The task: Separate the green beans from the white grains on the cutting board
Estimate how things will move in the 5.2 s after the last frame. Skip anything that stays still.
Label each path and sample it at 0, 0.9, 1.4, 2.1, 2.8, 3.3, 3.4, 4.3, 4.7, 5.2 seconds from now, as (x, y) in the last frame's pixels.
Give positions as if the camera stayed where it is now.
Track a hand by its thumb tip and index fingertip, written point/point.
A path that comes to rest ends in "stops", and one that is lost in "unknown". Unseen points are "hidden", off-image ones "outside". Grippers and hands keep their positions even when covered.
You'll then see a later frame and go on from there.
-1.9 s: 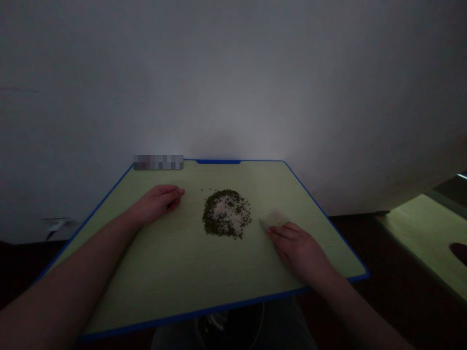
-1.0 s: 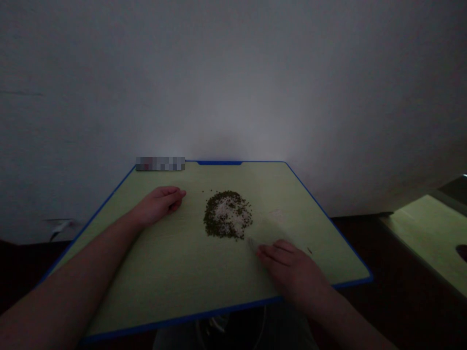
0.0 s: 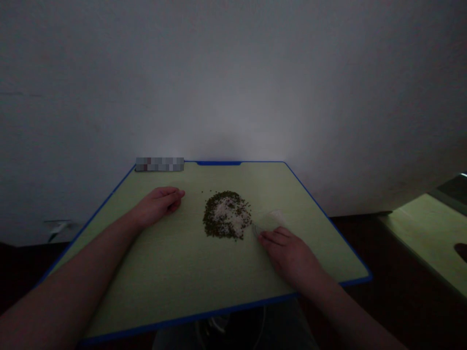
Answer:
clear plastic protractor: (266, 231) (267, 228) (272, 218) (264, 221) (269, 188) (275, 206) (272, 201) (275, 232) (265, 223) (263, 233)
right hand: (268, 248)/(256, 238) (271, 243)/(259, 234) (272, 236)/(260, 228) (267, 232)/(255, 224) (272, 188)/(267, 187) (281, 204)/(275, 205) (279, 202)/(272, 203) (278, 239)/(266, 231) (269, 233)/(258, 225) (273, 241)/(258, 235)

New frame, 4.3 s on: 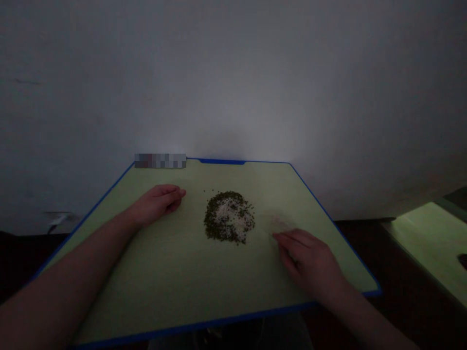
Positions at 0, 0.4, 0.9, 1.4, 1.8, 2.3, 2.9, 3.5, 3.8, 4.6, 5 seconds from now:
clear plastic protractor: (281, 239) (269, 228) (267, 239) (265, 251) (259, 254) (260, 253) (257, 253) (254, 254) (255, 257) (252, 257) (252, 255)
right hand: (284, 247)/(271, 237) (274, 239)/(262, 229) (278, 248)/(262, 240) (276, 260)/(259, 251) (271, 264)/(256, 254) (273, 265)/(258, 254) (269, 263)/(255, 254) (270, 264)/(254, 255) (271, 266)/(254, 257) (268, 269)/(250, 259) (264, 268)/(249, 257)

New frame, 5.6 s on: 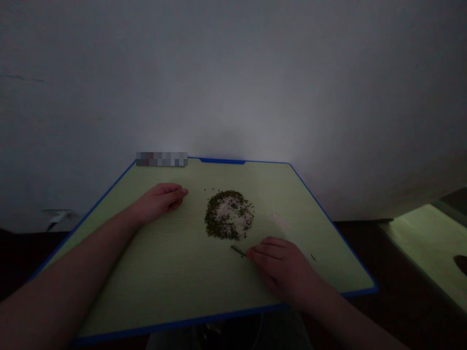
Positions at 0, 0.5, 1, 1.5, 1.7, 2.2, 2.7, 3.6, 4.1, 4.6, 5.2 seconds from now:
clear plastic protractor: (246, 256) (242, 265) (261, 253) (222, 267) (222, 280) (234, 295) (239, 289) (261, 254) (267, 250) (254, 256) (254, 252)
right hand: (260, 264)/(244, 255) (257, 273)/(240, 268) (272, 255)/(262, 241) (234, 257)/(215, 251) (232, 265)/(212, 263) (252, 288)/(230, 279) (258, 289)/(243, 268) (268, 272)/(254, 262) (272, 266)/(261, 257) (258, 275)/(248, 265) (255, 273)/(247, 260)

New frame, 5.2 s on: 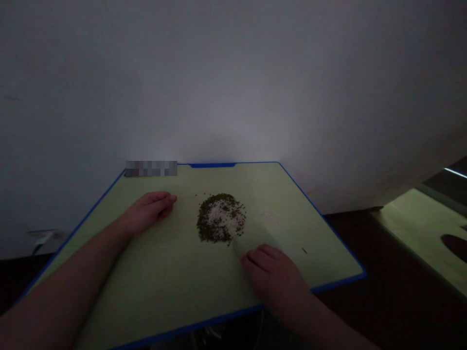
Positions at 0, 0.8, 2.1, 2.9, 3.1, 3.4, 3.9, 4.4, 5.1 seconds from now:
clear plastic protractor: (247, 252) (258, 242) (261, 227) (252, 247) (252, 255) (241, 256) (242, 253) (241, 260) (251, 259)
right hand: (249, 273)/(240, 261) (262, 258)/(254, 250) (262, 240)/(253, 234) (263, 255)/(249, 253) (264, 265)/(248, 259) (251, 269)/(237, 264) (252, 262)/(239, 258) (255, 270)/(239, 268) (260, 264)/(249, 262)

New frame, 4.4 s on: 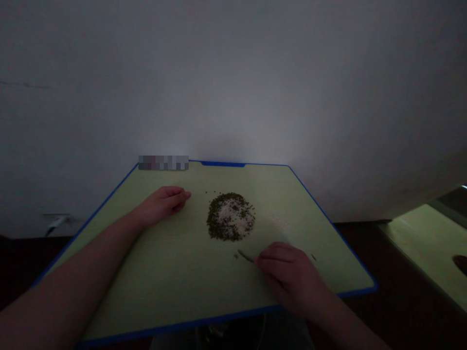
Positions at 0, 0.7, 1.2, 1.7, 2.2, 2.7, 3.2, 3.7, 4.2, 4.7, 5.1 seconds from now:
clear plastic protractor: (253, 261) (263, 260) (252, 266) (261, 249) (286, 244) (260, 263) (276, 232) (265, 235) (267, 239) (279, 233) (258, 248)
right hand: (266, 271)/(251, 268) (272, 266)/(261, 263) (260, 270)/(245, 269) (269, 253)/(255, 251) (294, 250)/(287, 248) (270, 273)/(258, 269) (280, 251)/(271, 247) (268, 257)/(259, 250) (273, 253)/(264, 248) (283, 245)/(274, 239) (260, 269)/(251, 260)

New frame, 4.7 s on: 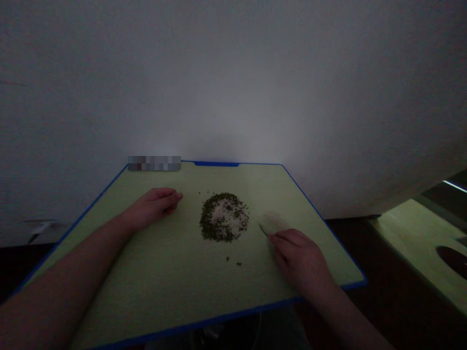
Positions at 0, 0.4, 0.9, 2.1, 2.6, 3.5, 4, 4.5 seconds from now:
clear plastic protractor: (272, 232) (251, 248) (249, 253) (277, 226) (267, 225) (268, 227) (265, 237) (273, 226)
right hand: (276, 244)/(267, 239) (253, 269)/(244, 260) (252, 272)/(243, 265) (278, 236)/(271, 233) (268, 241)/(261, 239) (273, 235)/(263, 231) (274, 245)/(262, 241) (277, 235)/(268, 232)

